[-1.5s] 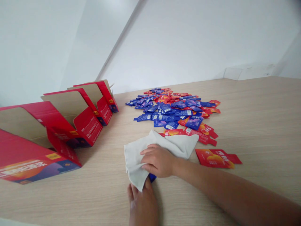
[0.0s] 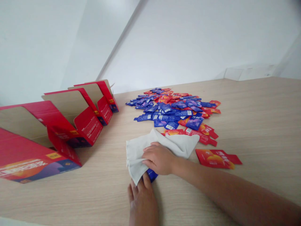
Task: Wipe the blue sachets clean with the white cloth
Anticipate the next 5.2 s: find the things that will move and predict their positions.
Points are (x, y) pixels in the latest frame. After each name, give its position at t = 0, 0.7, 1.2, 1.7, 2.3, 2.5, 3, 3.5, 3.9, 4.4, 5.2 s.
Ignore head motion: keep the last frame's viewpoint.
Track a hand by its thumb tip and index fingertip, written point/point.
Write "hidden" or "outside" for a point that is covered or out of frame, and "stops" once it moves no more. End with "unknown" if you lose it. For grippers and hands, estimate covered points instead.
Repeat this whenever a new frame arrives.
right hand: (143, 163)/(145, 163) (144, 158)/(147, 159) (143, 166)/(145, 166) (143, 166)/(144, 166) (144, 159)/(145, 160) (143, 166)/(145, 166) (144, 164)/(144, 164) (145, 157)/(145, 157) (144, 160)/(147, 162) (144, 168)/(145, 166) (145, 161)/(146, 161)

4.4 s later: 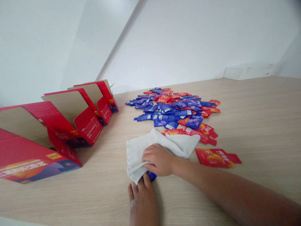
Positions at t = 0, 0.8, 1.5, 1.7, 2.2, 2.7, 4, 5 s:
right hand: (144, 167)/(145, 165) (145, 161)/(146, 161) (146, 160)/(147, 159) (145, 167)/(145, 165) (146, 161)/(146, 160) (145, 159)/(147, 158) (144, 165)/(145, 162) (144, 162)/(146, 159)

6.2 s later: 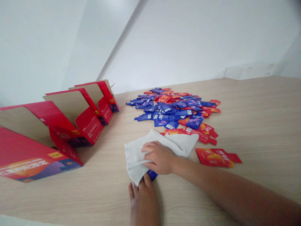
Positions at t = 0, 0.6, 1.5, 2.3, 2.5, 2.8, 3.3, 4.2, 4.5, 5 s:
white cloth: (154, 146) (151, 149) (156, 143) (159, 141) (155, 144) (155, 145) (153, 146) (160, 141) (154, 147) (158, 143)
right hand: (144, 167)/(146, 164) (144, 173)/(146, 169) (144, 161)/(146, 160) (145, 159)/(146, 157) (144, 162)/(144, 159) (143, 165)/(145, 162) (144, 171)/(145, 167) (145, 158)/(147, 157) (144, 167)/(146, 163) (145, 159)/(146, 157)

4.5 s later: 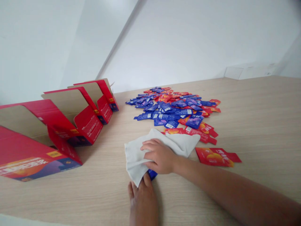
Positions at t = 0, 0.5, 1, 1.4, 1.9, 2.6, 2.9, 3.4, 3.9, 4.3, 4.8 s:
white cloth: (154, 146) (158, 142) (160, 140) (152, 147) (159, 140) (160, 140) (157, 142) (155, 144) (160, 140) stops
right hand: (144, 166)/(146, 162) (145, 158)/(146, 156) (145, 157)/(147, 156) (143, 170)/(145, 166) (144, 158)/(146, 157) (145, 156)/(146, 155) (144, 161)/(146, 160) (144, 165)/(145, 162) (145, 158)/(145, 156) (144, 159)/(145, 157) (145, 155)/(147, 155)

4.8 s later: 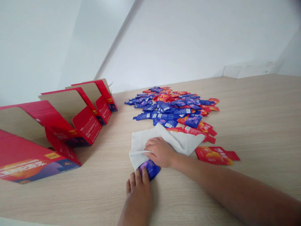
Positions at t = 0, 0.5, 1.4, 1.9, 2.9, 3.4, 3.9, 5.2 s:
blue sachet: (150, 169) (155, 169) (157, 170) (154, 172) (153, 166) (155, 169) stops
left hand: (137, 186)/(143, 169) (148, 178)/(154, 162) (148, 185)/(155, 163) (149, 183)/(153, 164) (141, 183)/(151, 165) stops
right hand: (144, 155)/(146, 155) (145, 154)/(148, 154) (146, 159)/(151, 157) (146, 163)/(149, 161) (146, 153)/(150, 152) (145, 158)/(148, 156) stops

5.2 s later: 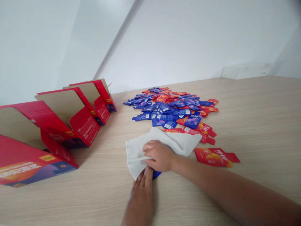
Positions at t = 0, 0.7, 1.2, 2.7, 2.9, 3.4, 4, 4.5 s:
right hand: (144, 162)/(147, 161) (144, 162)/(146, 160) (145, 154)/(147, 154) (143, 166)/(146, 162) (143, 161)/(146, 159) (143, 169)/(147, 166) (144, 159)/(147, 158) (144, 157)/(147, 156)

